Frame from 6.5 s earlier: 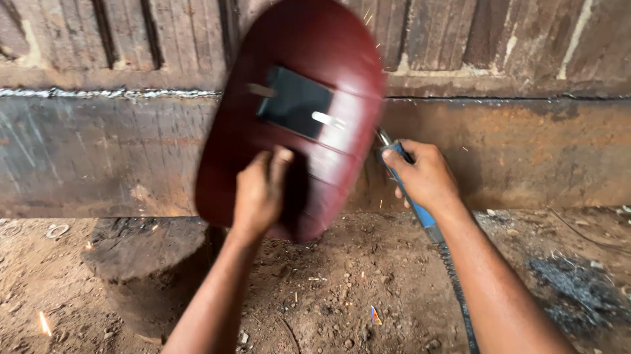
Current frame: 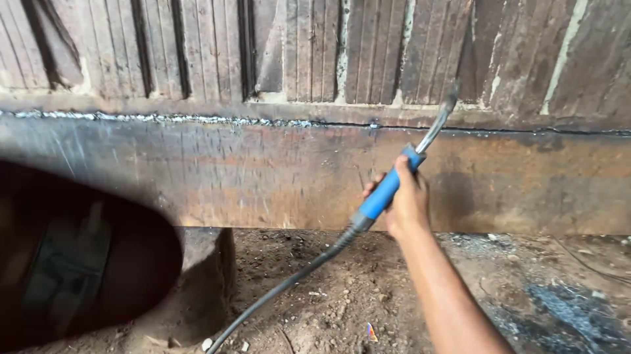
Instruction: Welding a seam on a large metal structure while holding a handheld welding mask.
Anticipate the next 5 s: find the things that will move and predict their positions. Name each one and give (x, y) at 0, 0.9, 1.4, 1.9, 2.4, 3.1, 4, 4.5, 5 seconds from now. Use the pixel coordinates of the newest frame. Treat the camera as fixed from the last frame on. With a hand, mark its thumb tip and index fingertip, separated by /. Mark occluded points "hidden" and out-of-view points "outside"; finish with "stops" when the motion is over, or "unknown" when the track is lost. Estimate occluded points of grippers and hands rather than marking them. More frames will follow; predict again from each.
dark red handheld welding mask: hidden (259, 150) (279, 156) (257, 158) (331, 156) (345, 158) (388, 171) stops
blue-handled welding torch with cable: (388, 187) (445, 220) (458, 219) (462, 219) (459, 219) (456, 222) (460, 234) stops
right hand: (403, 155)/(395, 167) (452, 177)/(426, 204) (462, 176)/(437, 203) (467, 178)/(440, 204) (464, 177)/(438, 204) (457, 179)/(435, 206) (443, 195)/(432, 210) stops

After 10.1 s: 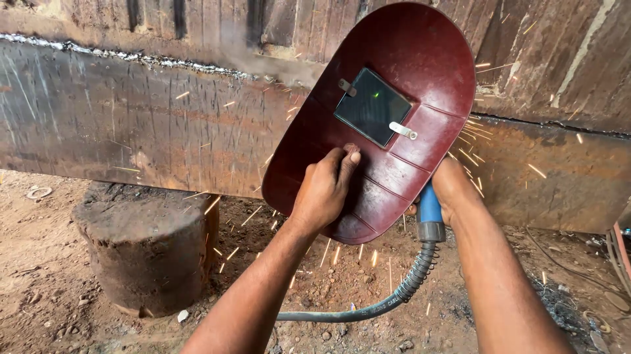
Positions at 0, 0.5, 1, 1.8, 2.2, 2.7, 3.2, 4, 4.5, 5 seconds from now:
dark red handheld welding mask: (369, 124) (369, 125) (369, 124) (371, 124) (371, 125) (174, 96) (164, 100) (308, 112) (326, 97) (343, 87)
blue-handled welding torch with cable: (430, 197) (429, 197) (430, 196) (431, 198) (431, 197) (443, 178) (420, 165) (381, 163) (384, 162) (352, 134)
left hand: (357, 152)/(350, 163) (356, 152)/(350, 161) (357, 152)/(350, 161) (358, 153)/(352, 162) (357, 153)/(352, 160) (192, 108)/(211, 135) (178, 117)/(197, 141) (308, 160)/(295, 152) (331, 124)/(327, 120) (322, 125)/(335, 111)
right hand: (418, 153)/(405, 169) (419, 155)/(404, 170) (420, 156)/(407, 169) (419, 156)/(406, 170) (420, 155)/(406, 168) (458, 139)/(425, 160) (460, 134)/(426, 144) (379, 131)/(376, 138) (392, 128)/(389, 128) (355, 100)/(356, 104)

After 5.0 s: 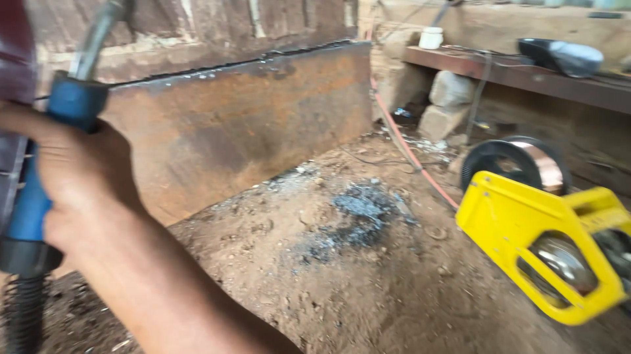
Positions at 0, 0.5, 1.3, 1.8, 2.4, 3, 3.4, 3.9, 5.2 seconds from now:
dark red handheld welding mask: (14, 98) (3, 86) outside outside outside outside outside outside outside
blue-handled welding torch with cable: (49, 162) (38, 170) (191, 143) (186, 176) (165, 192) (167, 193) (175, 208) stops
left hand: (19, 165)/(32, 137) (38, 182)/(12, 173) outside outside outside outside outside/(13, 239) outside/(10, 246) outside/(10, 241)
right hand: (3, 117)/(24, 119) outside/(5, 117) (169, 101)/(184, 95) (156, 137)/(143, 148) (133, 154)/(122, 165) (131, 152)/(125, 168) (133, 160)/(130, 174) (133, 162)/(130, 176) (133, 166)/(127, 176)

